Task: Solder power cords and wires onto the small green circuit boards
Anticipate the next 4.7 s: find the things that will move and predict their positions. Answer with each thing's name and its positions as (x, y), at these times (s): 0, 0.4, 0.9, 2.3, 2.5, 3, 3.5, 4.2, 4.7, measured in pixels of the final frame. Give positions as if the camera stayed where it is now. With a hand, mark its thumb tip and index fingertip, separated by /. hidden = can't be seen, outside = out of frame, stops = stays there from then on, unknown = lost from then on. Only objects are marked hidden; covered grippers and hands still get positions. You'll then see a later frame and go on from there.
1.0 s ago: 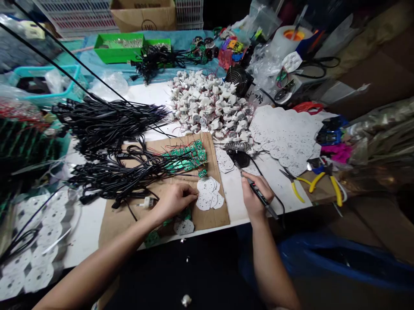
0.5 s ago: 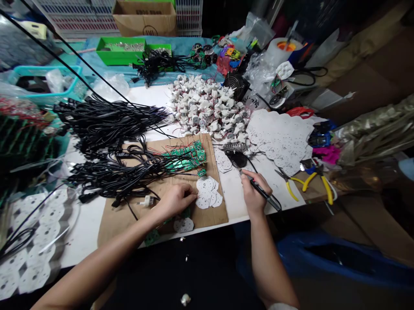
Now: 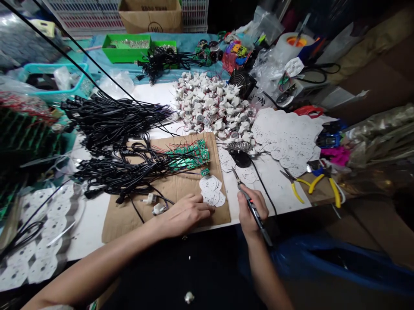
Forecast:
soldering iron: (252, 209) (248, 216) (228, 227) (230, 223) (229, 222) (228, 222) (227, 226) (234, 220) (230, 218)
left hand: (207, 218)/(207, 222) (188, 190)/(186, 195) (191, 189)/(189, 194) (191, 187)/(191, 190) (192, 187)/(191, 190) (192, 188)/(192, 190) (191, 187)/(191, 191) (190, 169)/(185, 173) (177, 118)/(180, 115)
right hand: (241, 192)/(240, 185) (237, 200)/(234, 193) (215, 213)/(211, 208) (218, 210)/(213, 206) (218, 210)/(212, 205) (216, 210)/(211, 205) (214, 213)/(209, 207) (225, 212)/(221, 206) (223, 211)/(219, 206)

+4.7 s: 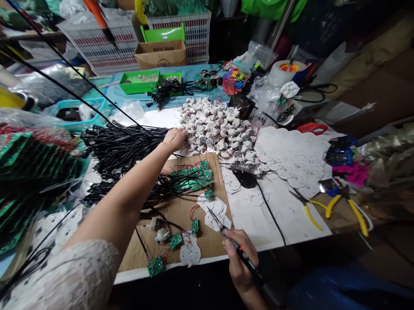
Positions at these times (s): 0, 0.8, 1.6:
small white motor with wires: (184, 136) (181, 207) (172, 204)
left hand: (182, 139)/(185, 137) (182, 197)/(185, 202) (165, 203)/(162, 205)

